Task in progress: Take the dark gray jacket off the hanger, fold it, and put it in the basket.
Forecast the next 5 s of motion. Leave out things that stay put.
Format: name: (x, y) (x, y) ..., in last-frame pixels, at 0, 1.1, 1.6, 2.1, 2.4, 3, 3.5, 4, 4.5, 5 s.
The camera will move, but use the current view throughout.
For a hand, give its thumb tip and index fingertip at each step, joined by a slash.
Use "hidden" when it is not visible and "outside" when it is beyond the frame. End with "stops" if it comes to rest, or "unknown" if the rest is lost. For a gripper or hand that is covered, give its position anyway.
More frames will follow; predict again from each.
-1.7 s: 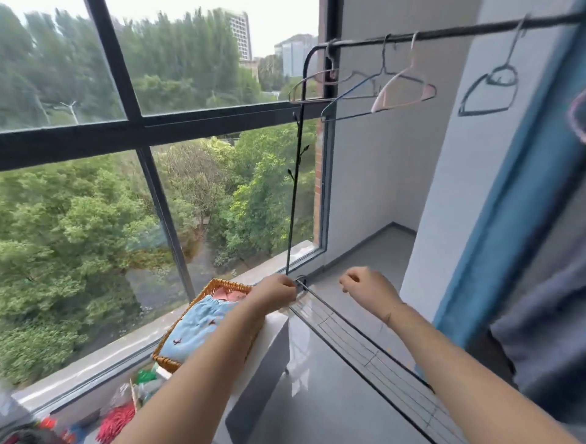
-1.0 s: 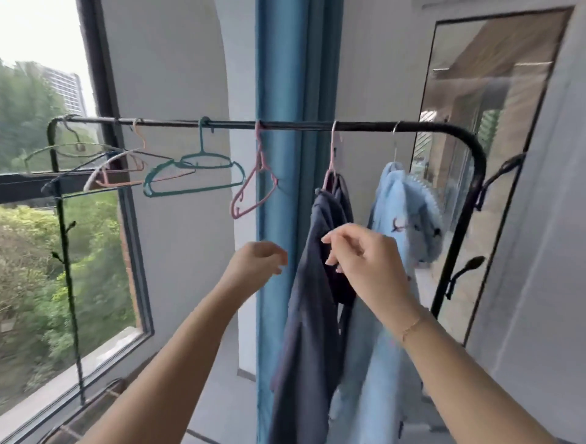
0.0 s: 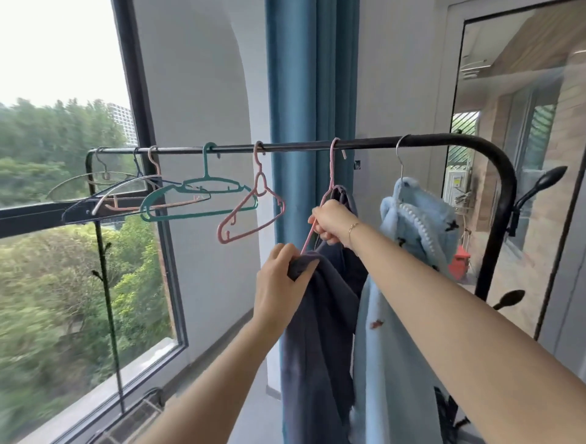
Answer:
dark gray jacket: (320, 330) (262, 408) outside outside outside hidden hidden hidden hidden hidden
light pink plastic hanger: (323, 203) (332, 230) (307, 244) hidden hidden hidden hidden hidden hidden hidden
left hand: (312, 260)/(297, 269) (260, 308)/(248, 310) (133, 349)/(113, 349) outside unknown
right hand: (319, 215)/(312, 225) (334, 262)/(332, 256) outside/(169, 436) outside unknown

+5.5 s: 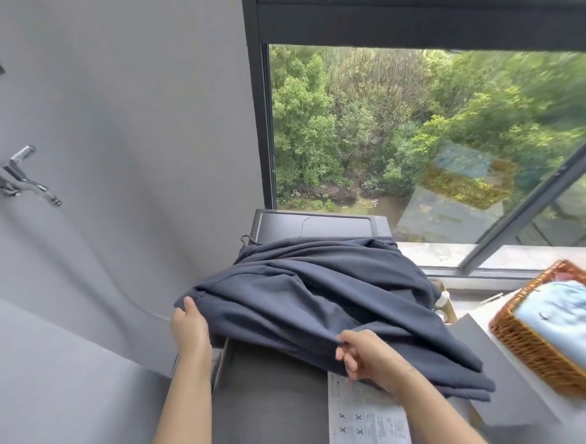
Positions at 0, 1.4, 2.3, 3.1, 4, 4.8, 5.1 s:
dark gray jacket: (334, 307) (325, 329) (335, 346) (327, 344) (332, 375) (340, 343) (333, 309)
left hand: (186, 293)/(194, 304) (279, 346)/(255, 333) (272, 373)/(276, 373) (226, 410)/(195, 410) (194, 438)/(202, 440) (231, 360)/(258, 368) (218, 297)/(258, 291)
right hand: (338, 337)/(337, 356) (351, 379)/(356, 373) outside (375, 375)/(372, 391) outside (485, 395)/(450, 361) (471, 321)/(445, 321)

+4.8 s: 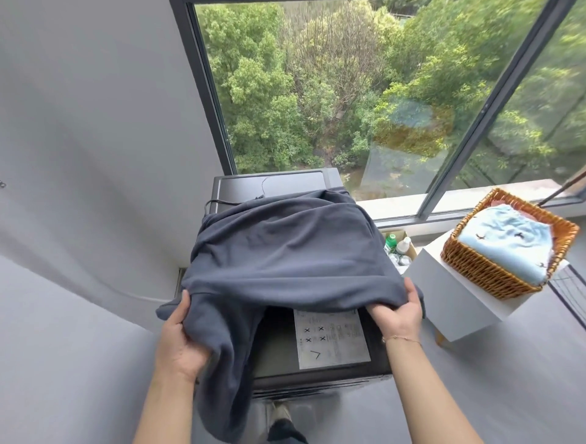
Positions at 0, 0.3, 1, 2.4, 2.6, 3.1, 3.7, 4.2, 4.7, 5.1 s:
dark gray jacket: (288, 261) (282, 237) (272, 109) (284, 245) (279, 222) (284, 224) (286, 217) (278, 226) (275, 220) (282, 225)
left hand: (193, 289)/(218, 290) (175, 241)/(211, 231) (127, 94)/(163, 78) (211, 302)/(218, 305) (201, 243)/(206, 246) (222, 273)/(215, 282) (225, 189)/(234, 191) (210, 264)/(198, 270) (168, 266)/(162, 274) (230, 242)/(208, 221)
right hand: (402, 274)/(387, 267) (398, 229)/(382, 238) (403, 71)/(402, 69) (391, 267)/(416, 253) (376, 222)/(391, 206) (343, 253)/(333, 240) (335, 254)/(325, 245) (308, 245)/(316, 253) (360, 234)/(364, 237) (356, 211)/(357, 210)

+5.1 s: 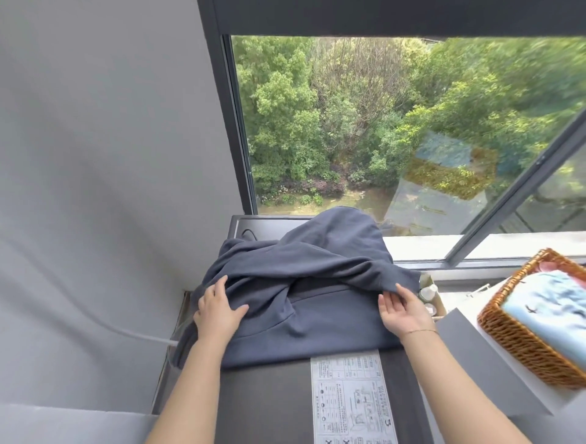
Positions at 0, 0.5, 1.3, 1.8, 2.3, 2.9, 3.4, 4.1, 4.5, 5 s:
dark gray jacket: (307, 293) (303, 289) (307, 286) (309, 293) (323, 291) (344, 294) (342, 291) (318, 294) (316, 332) (307, 355)
left hand: (244, 304)/(221, 276) (226, 325)/(232, 318) (238, 294)/(242, 291) (235, 330)/(227, 323) (260, 330)/(234, 310) (412, 348)/(388, 300) (369, 338)/(365, 324) (222, 334)/(235, 329) (201, 364)/(197, 347) (200, 417)/(171, 422)
right hand: (396, 284)/(397, 284) (384, 212)/(379, 207) (402, 261)/(393, 252) (418, 301)/(414, 294) (437, 339)/(432, 333) (448, 320)/(449, 324) (430, 339)/(426, 339) (394, 300)/(387, 300) (415, 368)/(426, 363) (432, 412)/(458, 419)

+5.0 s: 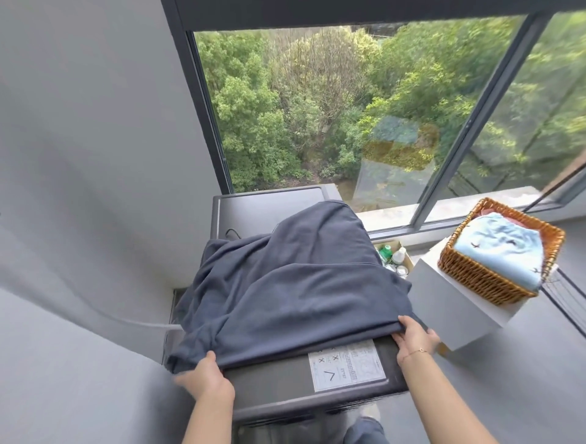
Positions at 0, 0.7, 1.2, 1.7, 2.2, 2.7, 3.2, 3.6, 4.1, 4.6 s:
dark gray jacket: (293, 288) (297, 287) (296, 275) (289, 265) (295, 281) (302, 282) (294, 231) (296, 265) (296, 259) (300, 254)
left hand: (209, 352)/(185, 364) (265, 301)/(262, 288) (262, 237)/(255, 230) (257, 216)/(258, 217) (260, 283)/(266, 277) (316, 236)/(313, 244) (192, 141)/(195, 135) (247, 230)/(217, 220) (280, 206)/(281, 194) (288, 206)/(290, 204)
right hand: (396, 315)/(417, 320) (344, 296)/(341, 290) (316, 218)/(295, 211) (332, 211)/(328, 208) (331, 266)/(337, 268) (348, 240)/(350, 249) (351, 229)/(345, 234) (354, 241)/(349, 238) (362, 219)/(350, 212) (360, 211)/(361, 212)

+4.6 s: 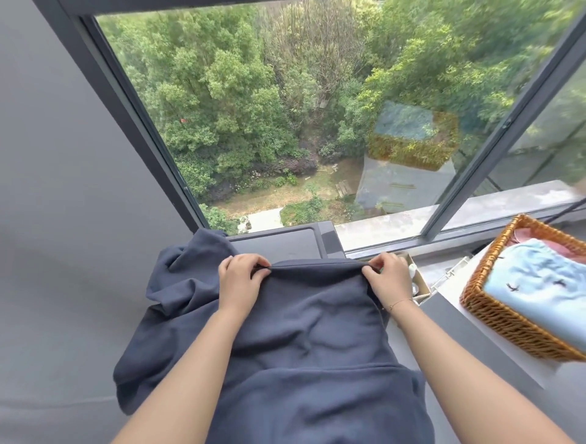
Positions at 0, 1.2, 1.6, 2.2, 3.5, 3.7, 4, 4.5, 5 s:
dark gray jacket: (284, 348) (276, 394) (283, 399) (260, 410) (249, 412) (245, 418) (249, 414) (254, 410) (257, 408)
left hand: (267, 270)/(268, 270) (228, 401)/(244, 387) (229, 427)/(251, 411) (138, 391)/(127, 365) outside/(116, 434) (102, 417)/(117, 396) (153, 406)/outside (146, 378)/(145, 379) (143, 382)/(149, 384)
right hand: (368, 269)/(369, 271) (428, 370)/(421, 360) (436, 375)/(423, 368) (258, 388)/(259, 383) (243, 398)/(235, 386) (245, 396)/(238, 382) (249, 393)/(241, 380) stops

